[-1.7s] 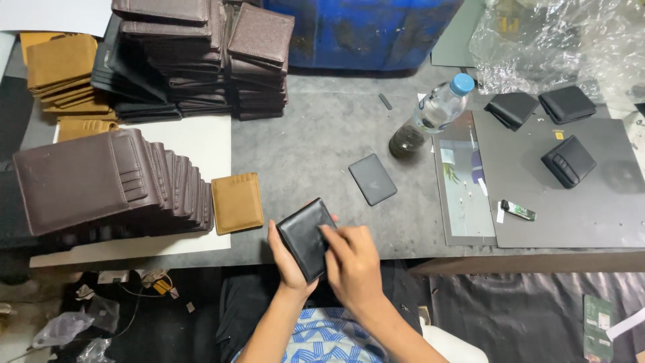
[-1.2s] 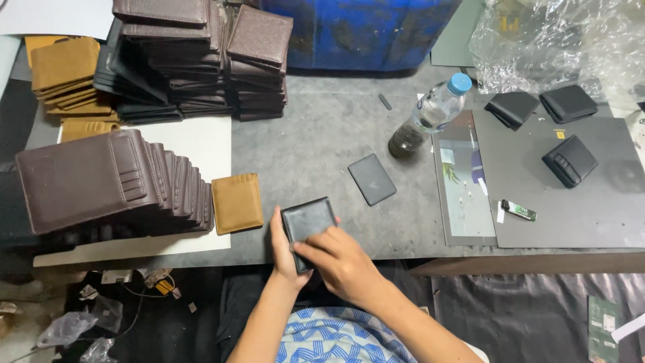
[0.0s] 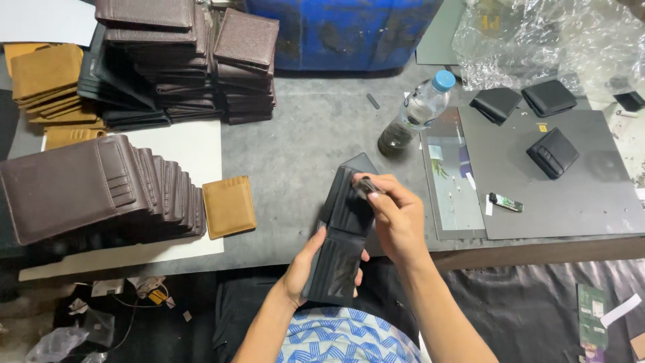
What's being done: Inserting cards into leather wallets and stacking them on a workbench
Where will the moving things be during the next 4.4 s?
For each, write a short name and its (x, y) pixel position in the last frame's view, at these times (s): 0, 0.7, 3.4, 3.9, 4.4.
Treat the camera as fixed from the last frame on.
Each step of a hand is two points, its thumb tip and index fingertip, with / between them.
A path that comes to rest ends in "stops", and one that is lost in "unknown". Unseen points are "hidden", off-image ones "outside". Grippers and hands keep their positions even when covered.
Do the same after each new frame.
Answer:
black leather bifold wallet: (341, 236) (332, 238) hidden hidden (314, 209)
small grey-brown wiping cloth: (367, 187) (340, 241) (504, 120) (441, 176) (440, 82)
clear plastic bottle with blue cap: (415, 114) (415, 114) (427, 113) (407, 134) (414, 111)
left hand: (324, 226)/(367, 260) (313, 221)/(348, 241) unknown
right hand: (370, 195)/(363, 183) (358, 245)/(343, 238) (494, 103)/(507, 107) (454, 159)/(449, 168) (445, 91)/(447, 73)

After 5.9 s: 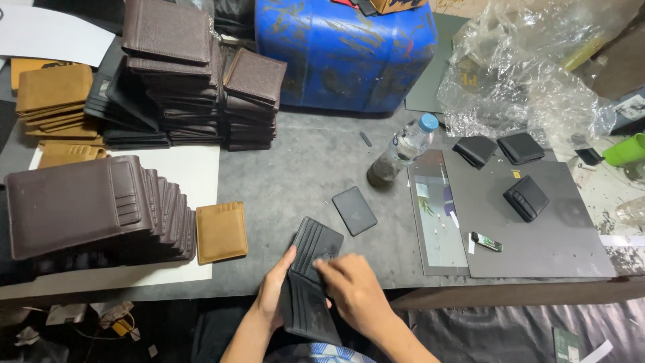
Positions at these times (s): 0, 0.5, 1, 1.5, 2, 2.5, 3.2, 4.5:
black leather bifold wallet: (309, 279) (305, 287) (304, 293) (308, 285) (310, 291) (314, 284) (312, 286) (315, 280)
small grey-brown wiping cloth: (317, 264) (323, 273) (335, 267) (319, 265) (310, 266) (302, 267) (347, 222) hidden
left hand: (293, 246)/(331, 272) (291, 253)/(330, 273) (294, 252)/(332, 276) (296, 255)/(319, 258) (300, 253)/(330, 289) (289, 249)/(321, 257) (293, 250)/(330, 276) (299, 252)/(326, 286)
right hand: (327, 281)/(319, 262) (327, 291)/(325, 270) (347, 244)/(337, 236) (316, 289)/(303, 274) (335, 244)/(327, 231) (308, 282)/(294, 270) (358, 224)/(347, 218) (331, 254)/(326, 246)

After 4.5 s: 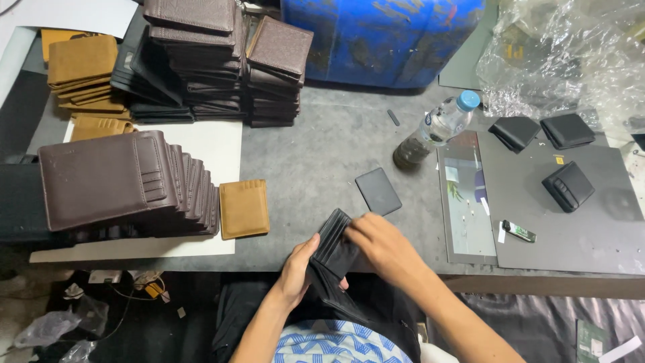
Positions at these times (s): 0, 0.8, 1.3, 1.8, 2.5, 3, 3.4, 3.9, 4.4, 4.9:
black leather bifold wallet: (334, 262) (330, 261) (332, 260) (328, 264) (333, 264) (335, 258) (329, 254) (327, 258) (330, 255) (328, 250)
small grey-brown wiping cloth: hidden hidden hidden hidden hidden (365, 228) (316, 256) (331, 244) (318, 261) (320, 263)
left hand: (318, 234)/(344, 269) (312, 231)/(344, 264) (312, 235)/(326, 250) (316, 239)/(338, 253) (319, 238)/(338, 248) (307, 232)/(352, 240) (302, 230)/(338, 234) (296, 233)/(335, 230) (302, 235)/(326, 221) (300, 231)/(333, 223)
right hand: (350, 238)/(346, 229) (355, 228)/(352, 220) (326, 270)/(319, 256) (339, 254)/(330, 237) (330, 264)/(325, 255) (377, 225)/(368, 218) (329, 256)/(319, 252) (344, 247)/(333, 243) (328, 263)/(318, 260) (335, 265)/(321, 262)

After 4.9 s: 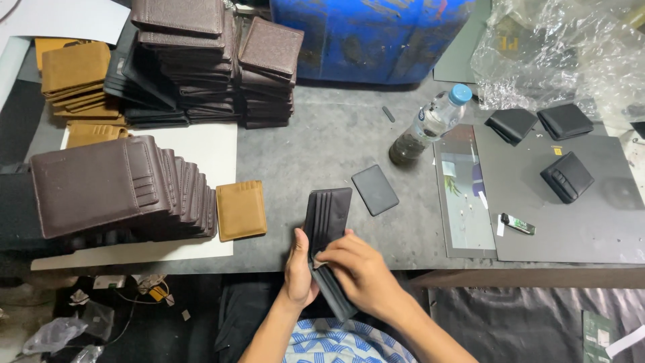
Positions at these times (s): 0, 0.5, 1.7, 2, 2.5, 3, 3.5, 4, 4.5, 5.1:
black leather bifold wallet: (326, 247) (312, 234) (291, 219) (290, 224) (303, 234) (313, 241) (313, 237) (314, 239) (315, 230) (303, 219)
small grey-brown wiping cloth: (317, 260) (309, 258) (318, 279) (336, 260) (332, 243) (330, 243) (305, 264) (314, 256) (312, 270) (344, 296)
left hand: (297, 229)/(331, 220) (278, 221)/(338, 217) (249, 216)/(298, 192) (250, 217)/(305, 198) (262, 218)/(324, 211) (277, 224)/(332, 220) (279, 226)/(334, 223) (280, 226)/(335, 222) (283, 230)/(333, 222) (258, 223)/(292, 192)
right hand: (333, 262)/(319, 259) (324, 257)/(314, 248) (328, 285)/(323, 273) (348, 263)/(338, 255) (343, 245)/(334, 237) (339, 244)/(332, 238) (316, 265)/(307, 260) (326, 256)/(315, 250) (321, 266)/(312, 261) (352, 292)/(344, 287)

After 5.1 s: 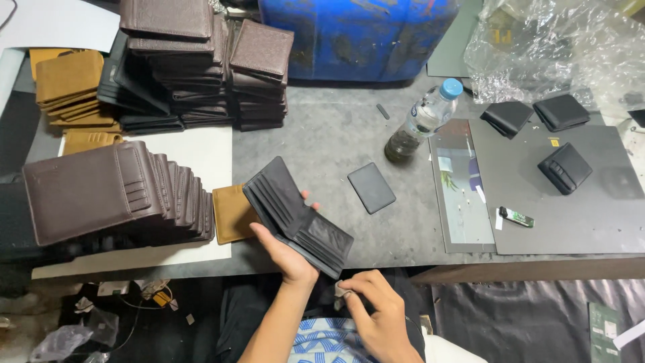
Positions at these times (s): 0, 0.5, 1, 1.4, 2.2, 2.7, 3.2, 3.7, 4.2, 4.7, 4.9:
black leather bifold wallet: (298, 219) (313, 221) (330, 225) (327, 216) (331, 226) (334, 227) (330, 226) stops
small grey-brown wiping cloth: (341, 294) (362, 255) (359, 215) (369, 205) (356, 211) (363, 205) (369, 199) (349, 214) hidden hidden hidden
left hand: (253, 223)/(286, 192) (304, 236)/(282, 207) (297, 225)/(307, 210) (335, 246)/(332, 206) (333, 229)/(332, 204) (334, 236)/(330, 202) (330, 221)/(331, 203) (332, 226)/(331, 202) (328, 228)/(331, 199) (322, 234)/(330, 202) (323, 234)/(329, 200)
right hand: (348, 289)/(340, 285) (373, 240)/(366, 238) (365, 204)/(363, 197) (375, 208)/(372, 201) (370, 211)/(359, 207) (371, 211)/(359, 205) (381, 198)/(374, 195) (362, 217)/(353, 210) (345, 242)/(336, 237) (341, 254)/(330, 245) (321, 280)/(312, 274)

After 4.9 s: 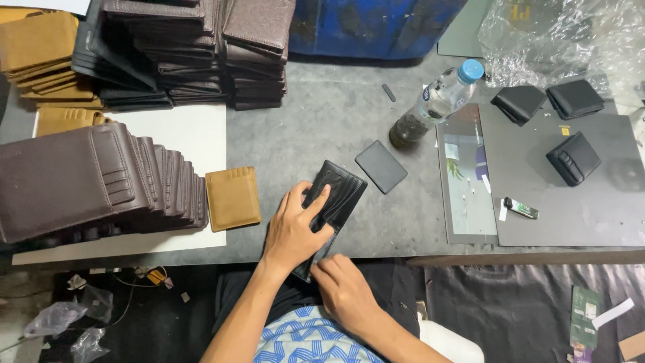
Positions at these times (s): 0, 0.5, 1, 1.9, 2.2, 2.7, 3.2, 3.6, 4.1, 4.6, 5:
black leather bifold wallet: (328, 216) (328, 213) (330, 210) (329, 213) (328, 210) (325, 216) (327, 214) (317, 203) (349, 195) (353, 189) (343, 220)
small grey-brown wiping cloth: hidden (324, 262) (331, 249) hidden hidden (341, 266) (325, 224) (331, 295) (370, 242) (342, 257) (310, 269)
left hand: (322, 223)/(329, 188) (324, 220)/(326, 184) (332, 209)/(334, 190) (336, 200)/(334, 189) (332, 202)/(335, 188) (320, 212)/(329, 186) (313, 209)/(325, 181) (299, 200)/(296, 180) (320, 232)/(341, 237) (322, 204)/(347, 204) (318, 202)/(328, 194)
right hand: (321, 271)/(311, 265) (337, 263)/(327, 256) (343, 252)/(334, 242) (356, 189)/(351, 186) (334, 242)/(324, 240) (352, 261)/(341, 258) (336, 231)/(329, 224) (338, 281)/(329, 285) (372, 226)/(374, 233) (351, 240)/(340, 239) (320, 252)/(310, 256)

